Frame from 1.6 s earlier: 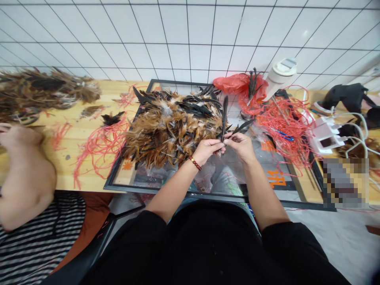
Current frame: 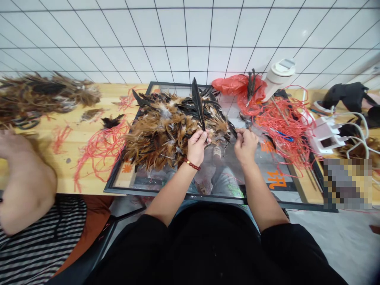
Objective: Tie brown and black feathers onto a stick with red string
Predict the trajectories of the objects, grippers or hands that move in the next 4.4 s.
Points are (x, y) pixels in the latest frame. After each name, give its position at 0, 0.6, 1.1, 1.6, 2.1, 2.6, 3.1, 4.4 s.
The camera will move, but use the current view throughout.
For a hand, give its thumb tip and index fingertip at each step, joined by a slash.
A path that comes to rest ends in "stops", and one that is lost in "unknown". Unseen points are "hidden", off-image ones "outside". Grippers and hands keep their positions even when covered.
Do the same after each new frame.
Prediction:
bunch of long black feathers: (198, 105) (220, 114) (223, 119) (221, 117) (203, 114) (205, 113) (210, 117) (236, 118)
single black feather: (232, 128) (227, 137) (237, 139) (239, 140) (235, 142) (234, 133) (229, 125) hidden
left hand: (209, 131)/(208, 132) (219, 139)/(219, 141) (222, 142)/(220, 144) (221, 141)/(220, 144) (216, 136)/(215, 139) (217, 137)/(216, 140) (218, 139)/(218, 139) (228, 146)/(226, 147)
right hand: (239, 135)/(235, 133) (235, 139)/(233, 139) (246, 135)/(245, 136) (244, 137)/(245, 136) (242, 137)/(241, 133) (227, 136)/(229, 140) (220, 143)/(225, 145) (225, 140)/(228, 145)

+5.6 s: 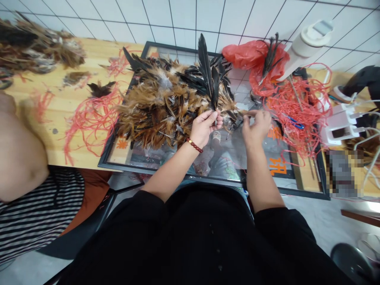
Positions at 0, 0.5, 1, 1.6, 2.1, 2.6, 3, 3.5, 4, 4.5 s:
bunch of long black feathers: (208, 77) (208, 76) (210, 77) (225, 84) (230, 90) (230, 92) (204, 78) (206, 79) (208, 87) (216, 90)
single black feather: hidden (236, 108) (238, 111) (243, 108) (245, 109) hidden hidden hidden hidden hidden
single black feather: hidden hidden hidden hidden hidden hidden (228, 111) (238, 114) (231, 114) (246, 100)
left hand: (220, 111)/(220, 113) (219, 111)/(219, 113) (221, 112)/(221, 115) (227, 118)/(226, 121) (231, 121)/(230, 125) (230, 124)/(229, 127) (220, 110)/(220, 113) (219, 110)/(218, 113) (223, 114)/(220, 117) (228, 120)/(225, 123)
right hand: (244, 116)/(246, 116) (251, 110)/(247, 112) (248, 113)/(250, 109) (240, 115)/(242, 110) (230, 120)/(232, 121) (247, 111)/(246, 113) (234, 118)/(230, 111) (249, 114)/(244, 112) (228, 122)/(232, 110) (236, 115)/(237, 120)

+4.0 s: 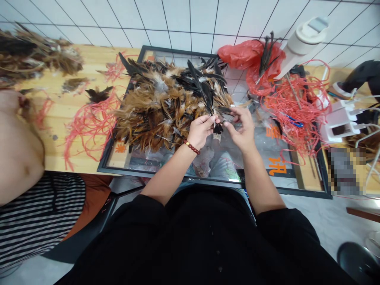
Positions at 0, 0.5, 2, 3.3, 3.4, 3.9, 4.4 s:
bunch of long black feathers: (203, 89) (211, 92) (144, 74) (212, 96) (214, 97) (221, 91) (213, 98)
single black feather: (227, 115) (242, 101) hidden hidden hidden hidden hidden
single black feather: hidden hidden hidden (215, 124) (221, 124) (244, 109) (243, 108)
left hand: (219, 115)/(217, 118) (224, 121)/(222, 124) (183, 96)/(185, 98) (204, 130)/(198, 136) (211, 129)/(207, 135) (225, 121)/(220, 125) (219, 124)/(218, 126)
right hand: (225, 123)/(228, 111) (232, 116)/(233, 121) (214, 129)/(211, 128) (221, 127)/(224, 129) (229, 123)/(229, 125) (231, 118)/(234, 122) (231, 118)/(232, 117)

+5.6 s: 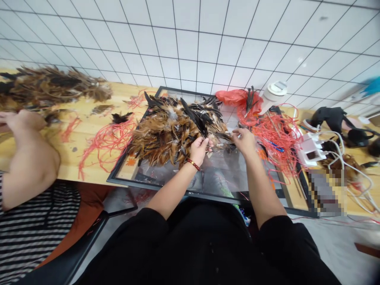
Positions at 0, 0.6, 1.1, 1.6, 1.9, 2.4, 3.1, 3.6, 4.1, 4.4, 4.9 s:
bunch of long black feathers: (198, 121) (200, 121) (207, 122) (208, 125) (214, 127) (207, 124) (174, 123) (175, 120) (185, 120) (213, 114) (196, 116)
narrow dark feather: (226, 135) (225, 139) (225, 135) (238, 129) (224, 131) hidden hidden hidden hidden hidden hidden
long curved black feather: hidden hidden hidden hidden hidden hidden (199, 114) (220, 131) (223, 137) (231, 129) (223, 135)
left hand: (211, 136)/(210, 139) (212, 138)/(210, 141) (216, 142)/(214, 144) (218, 143)/(216, 146) (221, 146)/(219, 149) (217, 141)/(215, 143) (199, 132)/(198, 132) (201, 132)/(201, 135) (207, 134)/(206, 137) (225, 134)/(223, 137) (213, 128)/(211, 131)
right hand: (232, 135)/(231, 132) (235, 139)/(232, 138) (230, 135)/(233, 131) (225, 139)/(226, 143) (217, 142)/(219, 147) (211, 150)/(216, 136) (202, 119)/(205, 115) (230, 126)/(224, 124) (214, 144)/(220, 148) (228, 137)/(228, 139) (234, 131)/(229, 126)

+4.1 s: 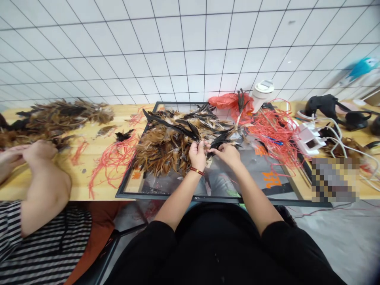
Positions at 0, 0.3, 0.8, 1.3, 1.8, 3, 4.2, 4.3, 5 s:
bunch of long black feathers: (181, 129) (206, 119) (192, 124) (198, 124) (210, 124) (222, 131) (226, 126) (228, 125) (212, 123)
long curved black feather: (220, 139) (227, 131) (221, 137) (250, 108) (245, 123) (246, 125) (241, 138) (241, 138) (265, 130)
left hand: (204, 138)/(204, 141) (221, 136)/(220, 139) (209, 132)/(208, 135) (214, 133)/(213, 136) (219, 138)/(218, 141) (227, 147)/(227, 150) (227, 147)/(227, 150) (227, 147)/(227, 150) (218, 141)/(220, 142)
right hand: (213, 148)/(219, 150) (226, 138)/(226, 141) (230, 132)/(225, 128) (235, 122)/(237, 127) (232, 135)/(232, 138) (236, 133)/(235, 135) (229, 136)/(230, 143) (227, 136)/(229, 143) (242, 131)/(242, 137)

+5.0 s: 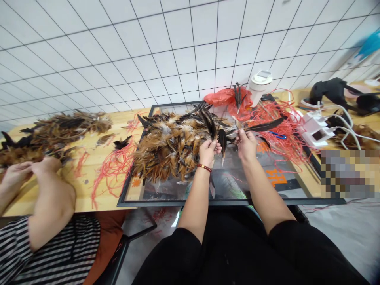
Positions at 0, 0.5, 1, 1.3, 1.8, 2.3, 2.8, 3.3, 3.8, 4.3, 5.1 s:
bunch of long black feathers: (208, 123) (212, 121) (205, 121) (210, 122) (233, 122) (200, 118) (189, 123) (205, 123) (214, 126) (222, 134) (196, 122)
long curved black feather: (265, 126) (238, 116) (244, 121) (238, 122) (239, 111) hidden hidden hidden hidden hidden hidden
broad black feather: hidden hidden hidden hidden hidden (240, 134) (234, 117) (236, 122) (244, 119) (230, 121) hidden
left hand: (216, 141)/(218, 143) (219, 143)/(220, 144) (214, 140)/(213, 144) (216, 142)/(216, 145) (228, 146)/(227, 150) (209, 140)/(211, 139) (203, 139)/(204, 138) (214, 140)/(215, 140) (220, 144)/(221, 144) (228, 147)/(226, 149) (210, 138)/(211, 137)
right hand: (239, 129)/(241, 136) (223, 138)/(228, 141) (226, 137)/(231, 142) (228, 135)/(232, 132) (223, 139)/(224, 143) (223, 141)/(228, 147) (234, 139)/(235, 138) (229, 135)/(231, 140) (236, 131)/(239, 137) (229, 134)/(232, 135) (221, 146)/(226, 145)

